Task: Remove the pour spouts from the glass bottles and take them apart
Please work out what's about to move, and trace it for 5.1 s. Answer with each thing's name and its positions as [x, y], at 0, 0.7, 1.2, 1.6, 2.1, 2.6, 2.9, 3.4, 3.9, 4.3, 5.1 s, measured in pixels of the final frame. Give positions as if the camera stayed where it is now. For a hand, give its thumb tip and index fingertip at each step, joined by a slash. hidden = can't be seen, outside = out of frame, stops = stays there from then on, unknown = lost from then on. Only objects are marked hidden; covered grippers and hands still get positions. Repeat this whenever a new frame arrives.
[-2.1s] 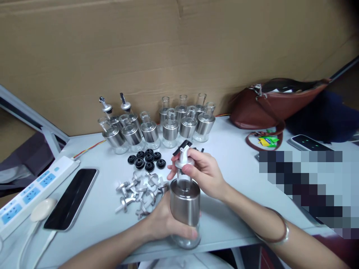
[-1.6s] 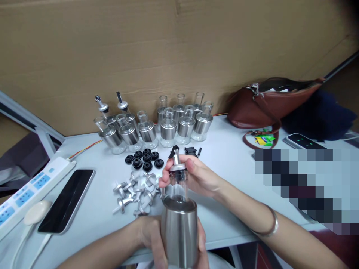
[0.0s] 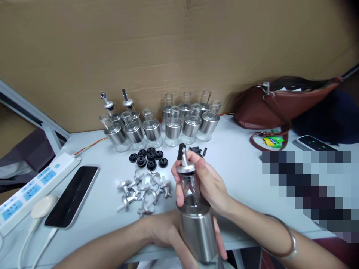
glass bottle with steel sleeve: [198, 230] [197, 225] [181, 162] [151, 124] [147, 117] [150, 114] stops
silver pour spout: [185, 164] [197, 169] [219, 118] [159, 104] [151, 118] [183, 150] [193, 186] [188, 196] [189, 209] [190, 206] [190, 205]
black spout lever: [181, 151] [192, 162] [230, 109] [154, 103] [150, 118] [183, 148] [192, 177] [187, 185] [191, 191] [212, 146] [207, 151]
black rubber stopper: [187, 176] hidden hidden hidden hidden hidden hidden hidden [185, 215] hidden hidden
left hand: outside/[217, 240] outside/[216, 227] outside/[212, 207] [215, 259]/[211, 212] [211, 245]/[212, 216] [205, 228]/[206, 203] [203, 216]/[199, 195] [195, 213]/[188, 208] [207, 226]/[192, 226] [207, 219]/[195, 213] [205, 222]/[196, 215]
right hand: [197, 154]/[180, 166] [180, 191]/[188, 169] [175, 127]/[189, 123] [146, 102]/[150, 105] [150, 118]/[147, 118] [163, 148]/[168, 147] [182, 180]/[184, 176] [182, 199]/[183, 186] [190, 195]/[196, 199] [209, 139]/[209, 146] [211, 151]/[206, 152]

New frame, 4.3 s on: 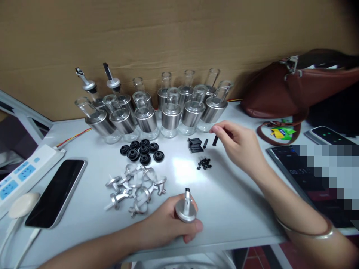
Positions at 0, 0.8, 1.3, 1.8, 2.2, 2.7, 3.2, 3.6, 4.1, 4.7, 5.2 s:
silver pour spout: [186, 208] [186, 207] [186, 206] [183, 201] [185, 205] [187, 208] [188, 202] [185, 190] [182, 189] [184, 190] [186, 190]
black spout lever: [215, 140] [208, 144] [201, 143] [200, 143] [200, 143] [200, 143] [200, 143] hidden hidden hidden hidden
left hand: [206, 226]/[192, 216] [204, 228]/[193, 218] [203, 227]/[193, 215] [200, 221]/[189, 215] [203, 227]/[190, 222] [208, 230]/[192, 227] [205, 229]/[196, 205] [181, 187]/[194, 198] [176, 183]/[193, 198] [181, 183]/[192, 198] [183, 185]/[193, 198]
right hand: [213, 130]/[212, 138] [213, 144]/[206, 145] [206, 144]/[201, 144] [190, 182]/[185, 184] [186, 186]/[190, 198] [187, 189]/[205, 201] [186, 182]/[204, 200] [185, 172]/[200, 191] [196, 157]/[201, 159] [208, 151]/[213, 151] [216, 166]/[211, 163]

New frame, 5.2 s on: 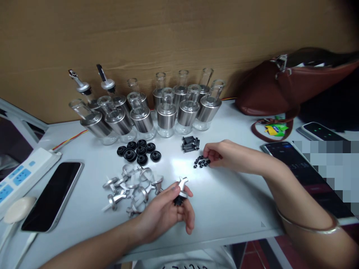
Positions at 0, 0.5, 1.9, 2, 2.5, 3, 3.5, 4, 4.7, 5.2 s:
right hand: [212, 164]/[207, 161] [203, 170]/[201, 158] [197, 175]/[193, 168] [201, 176]/[191, 162] [207, 169]/[195, 164] [203, 173]/[193, 169] [200, 175]/[191, 174] [200, 176]/[195, 174] [197, 177]/[201, 172] [199, 179]/[196, 170]

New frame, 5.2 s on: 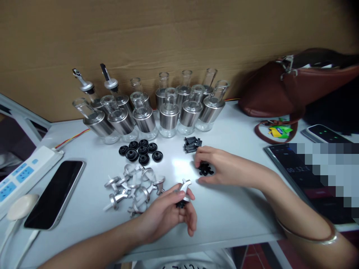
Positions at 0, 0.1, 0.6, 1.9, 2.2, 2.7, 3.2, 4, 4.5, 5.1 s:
silver pour spout: [185, 190] [184, 190] [181, 193] [187, 229] [185, 222] [183, 211] [204, 167] [184, 174] [160, 193] [150, 203]
black rubber stopper: [181, 204] [181, 204] [176, 202] [179, 240] [176, 228] [171, 214] [114, 147] [122, 136] hidden hidden
left hand: [186, 190]/[191, 199] [186, 191]/[190, 199] [193, 209]/[187, 203] outside/[167, 258] outside/[163, 246] [168, 228]/[161, 227] [114, 155]/[110, 156] [114, 140]/[121, 139] [208, 265]/[219, 258] [203, 254]/[213, 251]
right hand: [201, 180]/[198, 171] [201, 179]/[199, 170] [185, 196]/[189, 190] [183, 233]/[192, 237] [188, 226]/[193, 230] [190, 215]/[195, 215] [216, 164]/[206, 170] [193, 175]/[188, 177] [169, 195]/[164, 192] [159, 203]/[150, 191]

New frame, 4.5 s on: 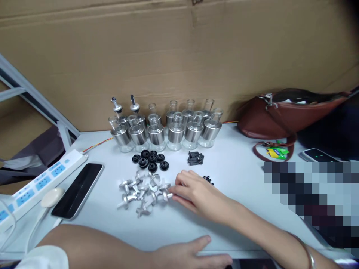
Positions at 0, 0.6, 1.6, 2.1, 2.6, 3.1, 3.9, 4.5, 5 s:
silver pour spout: [166, 195] [157, 203] stops
glass bottle with steel sleeve: [139, 121] [139, 121] [138, 123] [155, 60] [194, 195] [201, 209] [195, 219] [200, 227] [200, 225]
silver pour spout with black lever: [134, 105] [134, 105] [134, 105] [155, 120] [198, 151] [203, 160] [197, 166] [195, 170] [189, 167]
left hand: outside [204, 267]/outside unknown
right hand: [173, 197]/[169, 195] [165, 204]/[158, 192] [130, 115]/[136, 106] unknown

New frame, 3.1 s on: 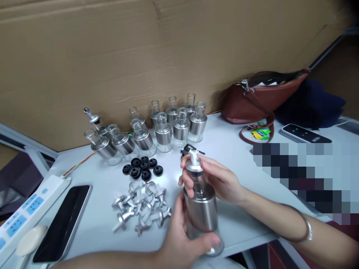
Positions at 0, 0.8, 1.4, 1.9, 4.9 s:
glass bottle with steel sleeve: [202, 211] [198, 225] [204, 234] [204, 231] hidden
silver pour spout with black lever: [194, 162] [189, 171] [187, 177] [180, 174] hidden
left hand: [217, 240]/[189, 186] [223, 268]/[215, 233] outside/[222, 245] outside/[222, 241] [218, 242]/[212, 213]
right hand: [199, 161]/[185, 169] [168, 191]/[180, 187] [173, 201]/[183, 196] [171, 199]/[183, 195] unknown

